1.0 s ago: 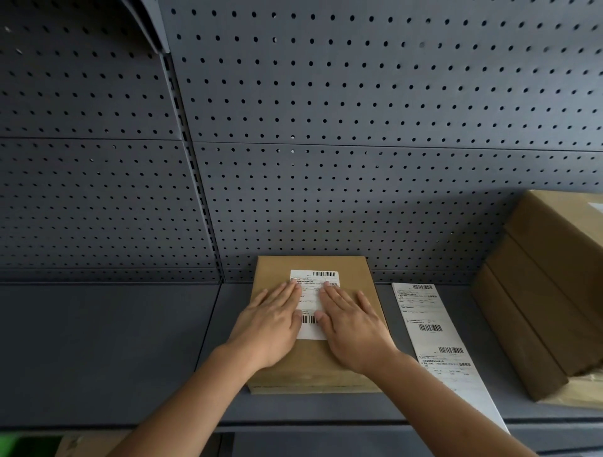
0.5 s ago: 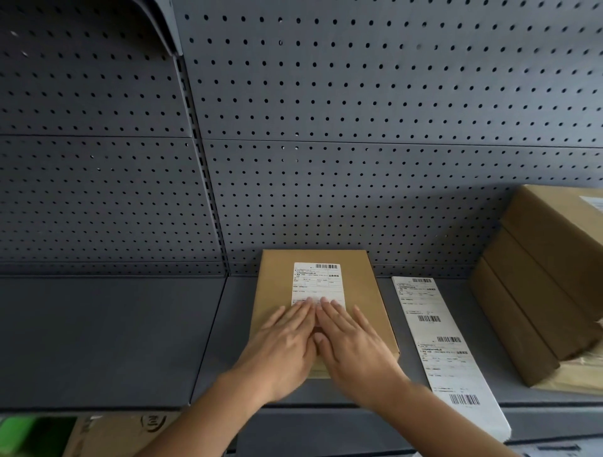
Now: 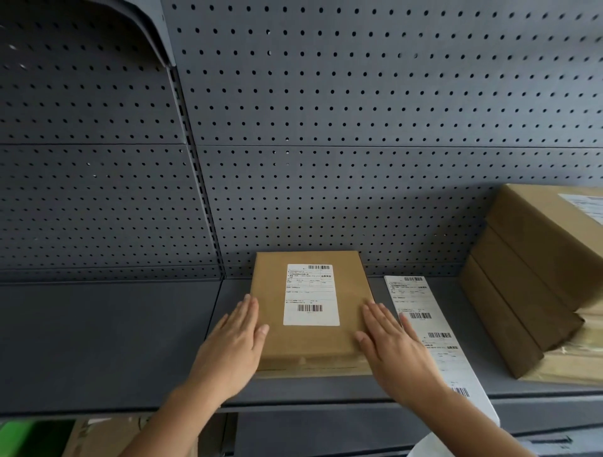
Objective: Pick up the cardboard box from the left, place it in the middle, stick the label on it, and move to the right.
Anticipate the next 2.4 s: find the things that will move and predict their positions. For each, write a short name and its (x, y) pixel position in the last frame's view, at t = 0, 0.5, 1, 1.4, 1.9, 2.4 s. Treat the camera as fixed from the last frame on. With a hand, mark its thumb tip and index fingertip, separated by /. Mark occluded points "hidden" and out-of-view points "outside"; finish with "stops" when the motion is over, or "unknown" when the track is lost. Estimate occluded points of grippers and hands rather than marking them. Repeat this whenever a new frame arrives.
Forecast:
brown cardboard box with white label: (312, 311) (314, 313) (381, 245) (533, 173) outside outside
left hand: (266, 323)/(253, 292) (265, 319)/(267, 322) (319, 239)/(317, 255) (463, 147)/(446, 184) outside outside
right hand: (360, 330)/(365, 299) (369, 330)/(366, 318) (474, 247)/(476, 234) outside outside outside

